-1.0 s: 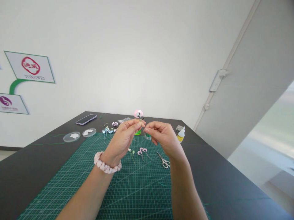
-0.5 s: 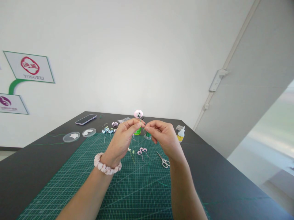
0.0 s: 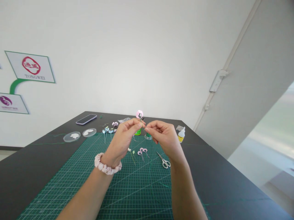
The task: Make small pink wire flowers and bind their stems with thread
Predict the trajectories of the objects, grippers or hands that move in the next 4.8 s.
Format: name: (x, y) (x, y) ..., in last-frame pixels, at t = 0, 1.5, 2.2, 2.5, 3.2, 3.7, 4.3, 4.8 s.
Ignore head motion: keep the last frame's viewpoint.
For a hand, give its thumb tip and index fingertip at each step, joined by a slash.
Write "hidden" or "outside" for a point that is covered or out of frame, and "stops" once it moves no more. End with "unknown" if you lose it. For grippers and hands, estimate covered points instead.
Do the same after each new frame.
left hand: (144, 123)/(143, 130) (145, 124)/(147, 129) (144, 124)/(147, 129) (144, 124)/(147, 128) (148, 127)/(148, 133) (148, 127)/(147, 131) (146, 125)/(144, 125) (145, 125)/(143, 127)

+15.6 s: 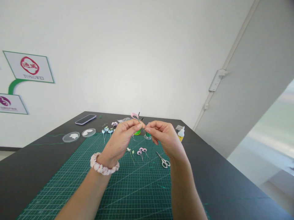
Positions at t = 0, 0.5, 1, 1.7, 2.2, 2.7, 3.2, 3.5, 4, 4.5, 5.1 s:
pink wire flower with thread-wrapped stem: (136, 117) (136, 117) (138, 117) (143, 114) (138, 115) (139, 115) (140, 115) (139, 115) (138, 116) (135, 116) (140, 115)
left hand: (143, 125)/(144, 130) (144, 125)/(144, 132) (144, 125)/(145, 133) (144, 122)/(144, 121) (144, 125)/(140, 127) (143, 124)/(139, 128) (144, 125)/(141, 129) (143, 125)/(141, 128) (144, 125)/(141, 130) (144, 125)/(142, 130) (143, 124)/(144, 128)

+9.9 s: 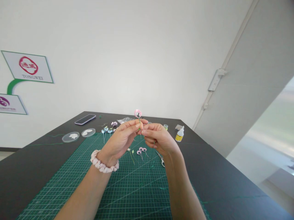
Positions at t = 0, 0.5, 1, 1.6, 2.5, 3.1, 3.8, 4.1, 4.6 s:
left hand: (143, 124)/(144, 131) (143, 123)/(146, 123) (142, 123)/(139, 127) (141, 123)/(138, 128) (141, 122)/(140, 126) (142, 123)/(141, 127) (141, 123)/(142, 126) stops

